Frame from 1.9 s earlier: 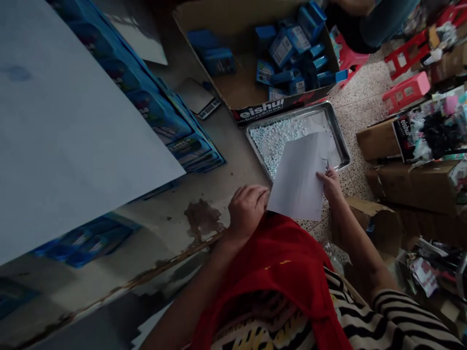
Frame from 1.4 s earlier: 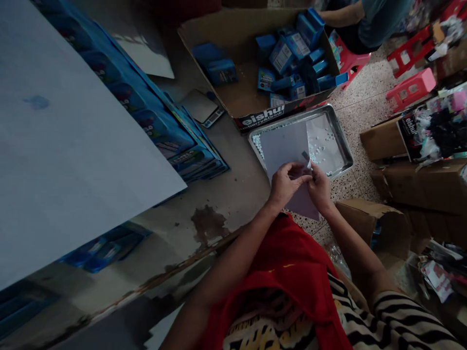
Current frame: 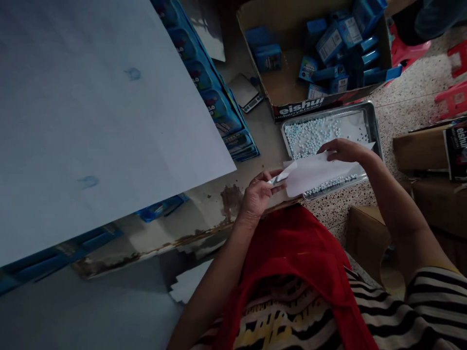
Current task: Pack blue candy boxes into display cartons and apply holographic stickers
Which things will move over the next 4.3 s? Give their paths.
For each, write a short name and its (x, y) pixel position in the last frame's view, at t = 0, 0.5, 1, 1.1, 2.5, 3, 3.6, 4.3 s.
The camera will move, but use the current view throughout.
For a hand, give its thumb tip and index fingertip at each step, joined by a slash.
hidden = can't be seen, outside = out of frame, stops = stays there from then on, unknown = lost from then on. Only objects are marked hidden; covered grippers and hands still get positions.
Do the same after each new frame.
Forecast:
white-backed holographic sticker sheet: (321, 172) (310, 175) (310, 160) (310, 157) (320, 154) (324, 156) (330, 153) (332, 152)
holographic sticker strip: (282, 176) (297, 164) (304, 153) (302, 153) (308, 152) (312, 159) (326, 163) (325, 163)
left hand: (272, 185)/(268, 184) (290, 172)/(290, 175) (304, 164)/(301, 160) (305, 163)/(302, 158) (303, 148)/(301, 157) (313, 157)/(309, 161) (326, 159)/(320, 166) (326, 159)/(320, 166)
right hand: (330, 159)/(318, 156) (314, 175)/(312, 172) (325, 156)/(319, 148) (326, 153)/(322, 138) (311, 150)/(311, 153) (315, 158)/(317, 158) (326, 167)/(325, 168) (327, 164)/(325, 167)

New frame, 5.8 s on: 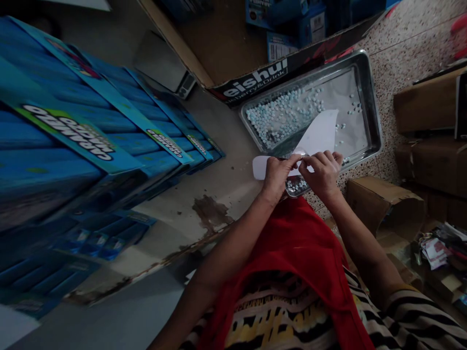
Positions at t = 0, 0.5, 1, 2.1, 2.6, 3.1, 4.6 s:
white-backed holographic sticker sheet: (309, 144) (309, 143) (308, 143) (307, 144) (291, 142) stops
holographic sticker strip: (302, 157) (301, 156) (301, 157) (314, 154) (331, 151) (322, 154) (291, 185)
left hand: (301, 156)/(297, 165) (299, 154)/(297, 161) (299, 153)/(295, 160) (299, 154)/(295, 160) (310, 141)/(303, 138) (314, 158)/(309, 154) (277, 176)/(273, 170)
right hand: (304, 158)/(303, 164) (305, 157)/(303, 161) (306, 158)/(303, 160) (316, 149)/(316, 154) (332, 141)/(332, 153) (325, 147)/(327, 152) (299, 182)/(303, 176)

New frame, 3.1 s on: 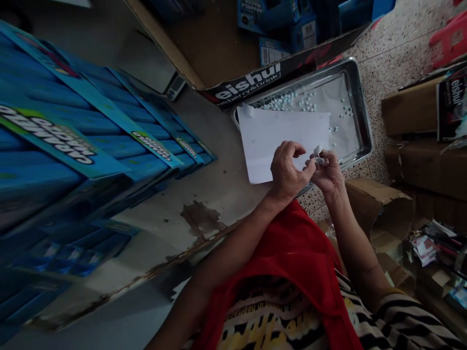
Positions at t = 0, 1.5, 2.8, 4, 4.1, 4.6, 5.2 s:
holographic sticker strip: (317, 157) (286, 189) (249, 207) outside outside outside (27, 254)
left hand: (309, 160)/(304, 157) (272, 178)/(267, 173) (241, 213)/(232, 193) outside outside outside (17, 262)/(26, 258)
right hand: (319, 149)/(321, 154) (294, 184)/(298, 178) (259, 200)/(267, 202) outside/(34, 296) outside/(21, 280) outside/(26, 254) (30, 245)/(42, 226)

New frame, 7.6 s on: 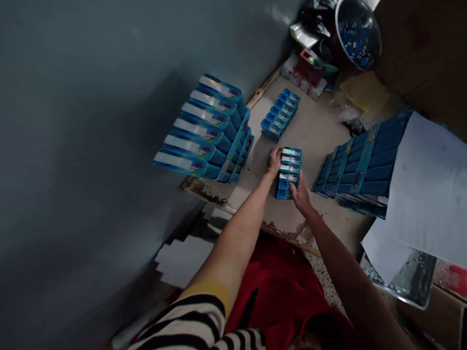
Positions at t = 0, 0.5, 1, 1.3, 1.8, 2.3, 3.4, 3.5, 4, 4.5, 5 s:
white-backed holographic sticker sheet: (385, 252) (385, 252) (385, 252) (385, 252) (385, 252) (385, 252) (391, 248) (399, 251) (433, 297) (427, 294) (430, 275)
large white backing sheet: (428, 190) (428, 190) (428, 190) (395, 188) (380, 179) outside (420, 179) stops

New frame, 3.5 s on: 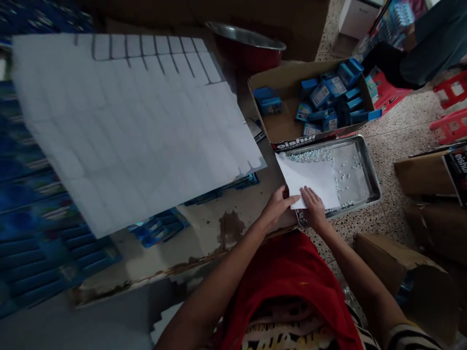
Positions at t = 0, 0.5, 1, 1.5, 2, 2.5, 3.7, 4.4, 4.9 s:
white-backed holographic sticker sheet: (309, 184) (315, 219) (309, 221) (306, 200) (303, 221) (283, 247) (274, 251) (270, 245) (271, 231)
left hand: (299, 195)/(295, 189) (276, 204)/(267, 192) (288, 169)/(286, 161) (299, 166)/(297, 173) (290, 191)/(287, 198) (280, 220)/(279, 221) (277, 232)/(271, 233) (270, 227)/(269, 228) (270, 216)/(271, 215)
right hand: (302, 209)/(297, 192) (326, 191)/(327, 184) (319, 194)/(320, 190) (319, 179)/(319, 161) (312, 206)/(311, 194) (287, 232)/(289, 216) (277, 237)/(284, 225) (279, 230)/(277, 226) (281, 212)/(286, 215)

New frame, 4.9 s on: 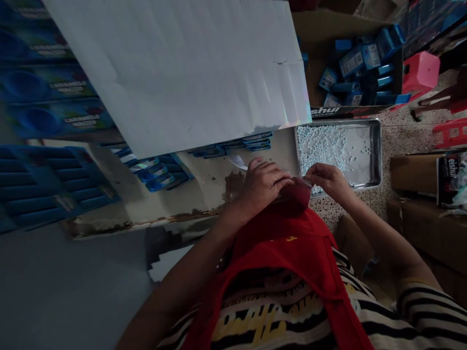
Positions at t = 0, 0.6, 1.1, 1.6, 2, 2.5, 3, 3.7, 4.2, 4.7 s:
white-backed holographic sticker sheet: (293, 192) (290, 185) (288, 186) (284, 185) (282, 187) (274, 192) (264, 187) (244, 200) (250, 187) (250, 186)
left hand: (290, 179)/(290, 179) (284, 172)/(284, 176) (278, 172)/(279, 175) (266, 169)/(268, 169) (263, 172)/(264, 167) (249, 174)/(254, 174) (239, 175)/(239, 175) (198, 179)/(201, 182) (212, 173)/(216, 177) (213, 173)/(217, 177)
right hand: (304, 176)/(306, 181) (295, 167)/(294, 171) (286, 167)/(284, 171) (286, 167)/(284, 169) (275, 166)/(274, 172) (261, 171)/(262, 172) (253, 171)/(255, 175) (220, 174)/(226, 176) (225, 165)/(231, 167) (219, 180)/(217, 174)

